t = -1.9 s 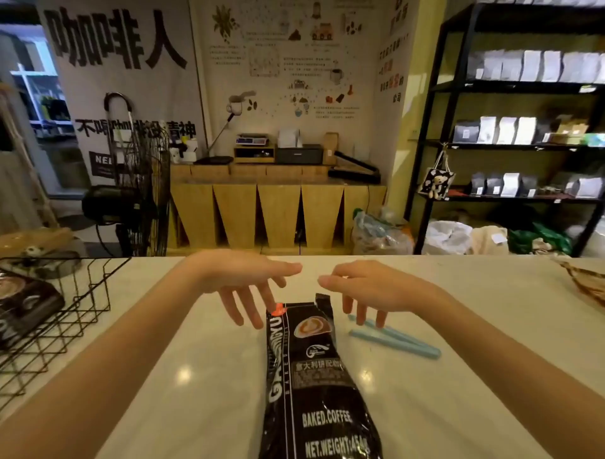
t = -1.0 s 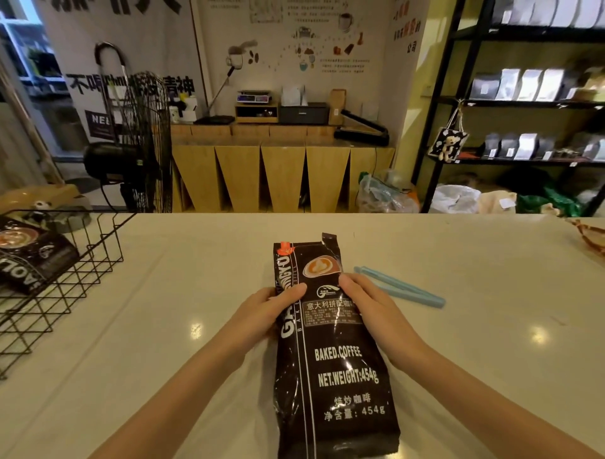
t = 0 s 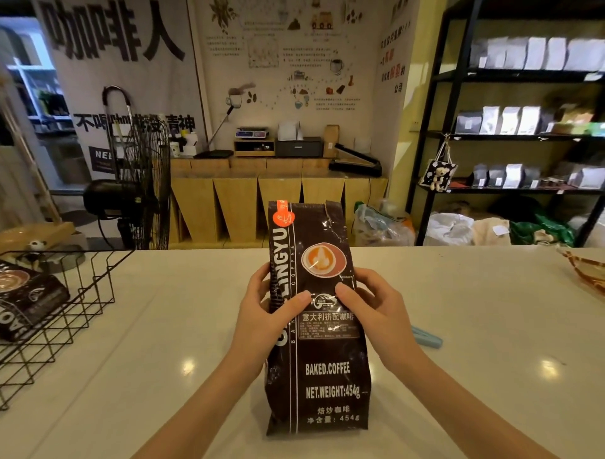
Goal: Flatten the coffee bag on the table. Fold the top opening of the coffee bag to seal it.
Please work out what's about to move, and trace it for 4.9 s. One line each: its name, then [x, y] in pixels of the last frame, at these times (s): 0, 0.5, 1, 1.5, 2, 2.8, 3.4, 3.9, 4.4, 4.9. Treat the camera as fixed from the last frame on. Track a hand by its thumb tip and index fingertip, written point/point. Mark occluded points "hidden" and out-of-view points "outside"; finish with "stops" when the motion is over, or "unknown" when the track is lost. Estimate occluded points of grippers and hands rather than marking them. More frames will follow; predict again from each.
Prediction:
dark brown coffee bag: [317, 322] [311, 318] [310, 317] [309, 317] [313, 318] [324, 328] [341, 334] [345, 328] [327, 311] [327, 313]
left hand: [311, 298]/[279, 257] [296, 291]/[273, 259] [285, 282]/[274, 256] [286, 281]/[279, 254] [290, 282]/[283, 251] [314, 295]/[293, 251] [332, 303]/[297, 251] [318, 310]/[315, 310] [297, 295]/[309, 284] [299, 277]/[303, 249]
right hand: [335, 287]/[336, 271] [346, 283]/[330, 273] [341, 299]/[324, 296] [344, 305]/[325, 302] [345, 295]/[324, 303] [247, 202]/[274, 185] [303, 171]/[312, 202] [301, 181]/[306, 187] [354, 288]/[340, 280] [357, 275]/[334, 276]

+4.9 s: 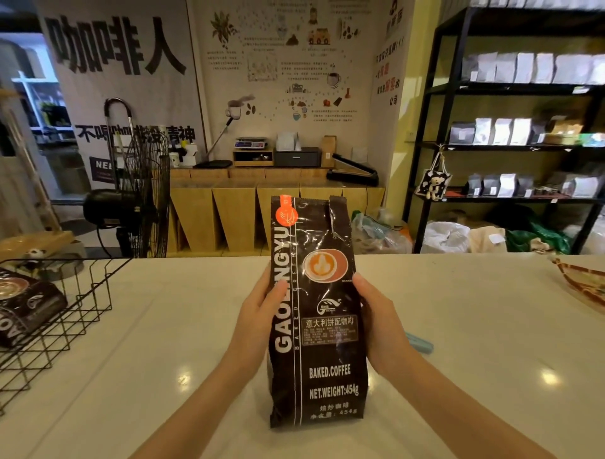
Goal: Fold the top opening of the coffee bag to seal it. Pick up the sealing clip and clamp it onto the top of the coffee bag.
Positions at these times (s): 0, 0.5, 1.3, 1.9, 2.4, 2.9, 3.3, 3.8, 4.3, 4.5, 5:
dark brown coffee bag: [317, 317] [317, 317] [317, 323] [316, 323] [316, 329] [317, 345] stops
light blue sealing clip: [419, 344] [419, 344] [419, 344] [419, 344] [419, 344] [419, 344] [419, 344] [419, 344] [419, 344] [419, 344] [376, 279]
left hand: [290, 282]/[295, 256] [292, 258]/[296, 243] [299, 224]/[307, 233] [310, 243]/[304, 205] [309, 243]/[307, 234] [311, 251]/[307, 246] [310, 251]/[306, 240] [312, 253]/[304, 252] [300, 240]/[302, 250] stops
right hand: [347, 281]/[326, 282] [336, 267]/[327, 261] [337, 235]/[332, 238] [339, 243]/[333, 205] [335, 240]/[329, 226] [331, 244]/[328, 234] [333, 247]/[327, 238] [332, 246]/[329, 251] [349, 235]/[331, 248] [369, 301]/[363, 292] [376, 294]/[372, 288]

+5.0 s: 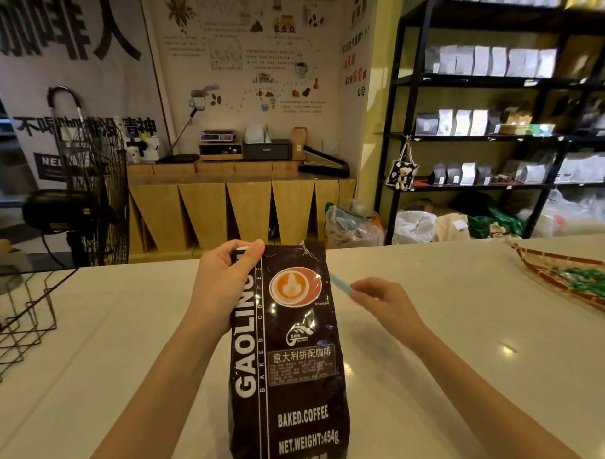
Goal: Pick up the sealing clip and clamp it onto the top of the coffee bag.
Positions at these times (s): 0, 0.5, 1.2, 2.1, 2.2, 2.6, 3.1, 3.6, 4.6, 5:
dark brown coffee bag: [288, 358] [289, 358] [288, 346] [289, 352] [289, 351] [289, 353] [288, 350] stops
light blue sealing clip: [345, 287] [286, 216] [282, 191] [266, 226] [252, 224] [246, 228] [231, 218] [235, 232] [264, 238] [274, 245]
left hand: [265, 241]/[267, 253] [267, 241]/[270, 253] [271, 241]/[264, 222] [236, 228]/[244, 234] [223, 227]/[232, 230] [210, 226]/[218, 231] [192, 223]/[206, 208] [202, 230]/[209, 203] [251, 241]/[245, 240] [269, 248]/[267, 254]
right hand: [349, 291]/[345, 286] [310, 232]/[304, 222] [310, 207]/[310, 197] [304, 255]/[305, 233] [305, 253]/[314, 221] [304, 253]/[322, 208] [307, 253]/[315, 235] [306, 252]/[314, 241] [309, 250]/[315, 241] [302, 247]/[306, 245]

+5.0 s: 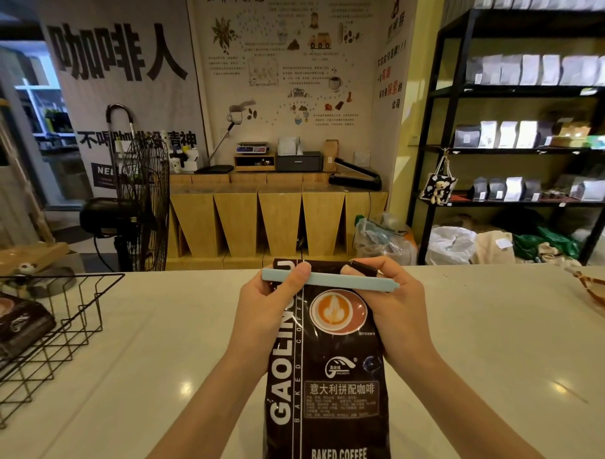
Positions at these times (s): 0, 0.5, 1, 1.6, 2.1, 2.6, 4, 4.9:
dark brown coffee bag: [326, 377] [329, 380] [330, 382] [328, 388] [324, 404] [311, 378] [304, 301] [305, 298]
light blue sealing clip: [329, 280] [332, 282] [330, 281] [357, 278] [375, 287] [341, 269] [336, 236] [346, 232]
left hand: [310, 270]/[306, 275] [316, 281]/[308, 276] [319, 280]/[310, 276] [389, 272]/[406, 242] [387, 280]/[390, 267] [353, 255]/[344, 253] [340, 230]/[339, 224] [349, 232]/[352, 218]
right hand: [343, 270]/[347, 268] [339, 275]/[346, 261] [375, 261]/[356, 249] [369, 293]/[353, 266] [371, 310]/[356, 274] [347, 283]/[347, 257] [348, 233]/[344, 230] [355, 237]/[343, 224]

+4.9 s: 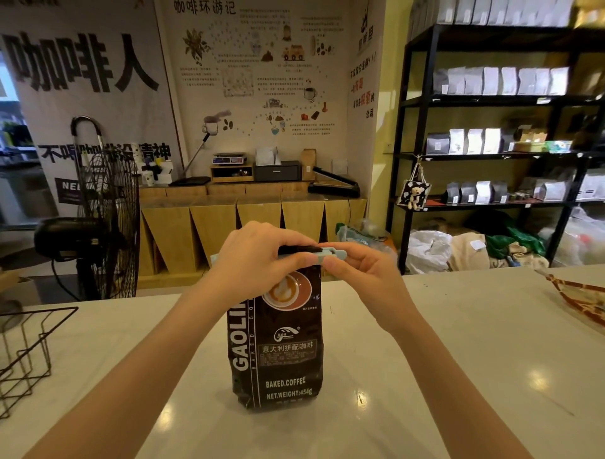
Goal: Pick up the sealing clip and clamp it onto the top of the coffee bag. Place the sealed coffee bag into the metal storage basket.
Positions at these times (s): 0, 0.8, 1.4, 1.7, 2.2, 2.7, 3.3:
dark brown coffee bag: [277, 331] [277, 331] [278, 326] [278, 319] [246, 323] outside outside
light blue sealing clip: [320, 255] [314, 256] [290, 256] [285, 246] [236, 239] outside outside
left hand: [322, 255]/[326, 238] [323, 252]/[323, 240] [292, 271]/[269, 209] [276, 366]/[254, 299] [236, 342]/[218, 302] outside outside
right hand: [328, 259]/[316, 245] [325, 258]/[314, 250] [323, 257]/[313, 252] [301, 307]/[307, 255] [270, 296]/[259, 292] outside outside

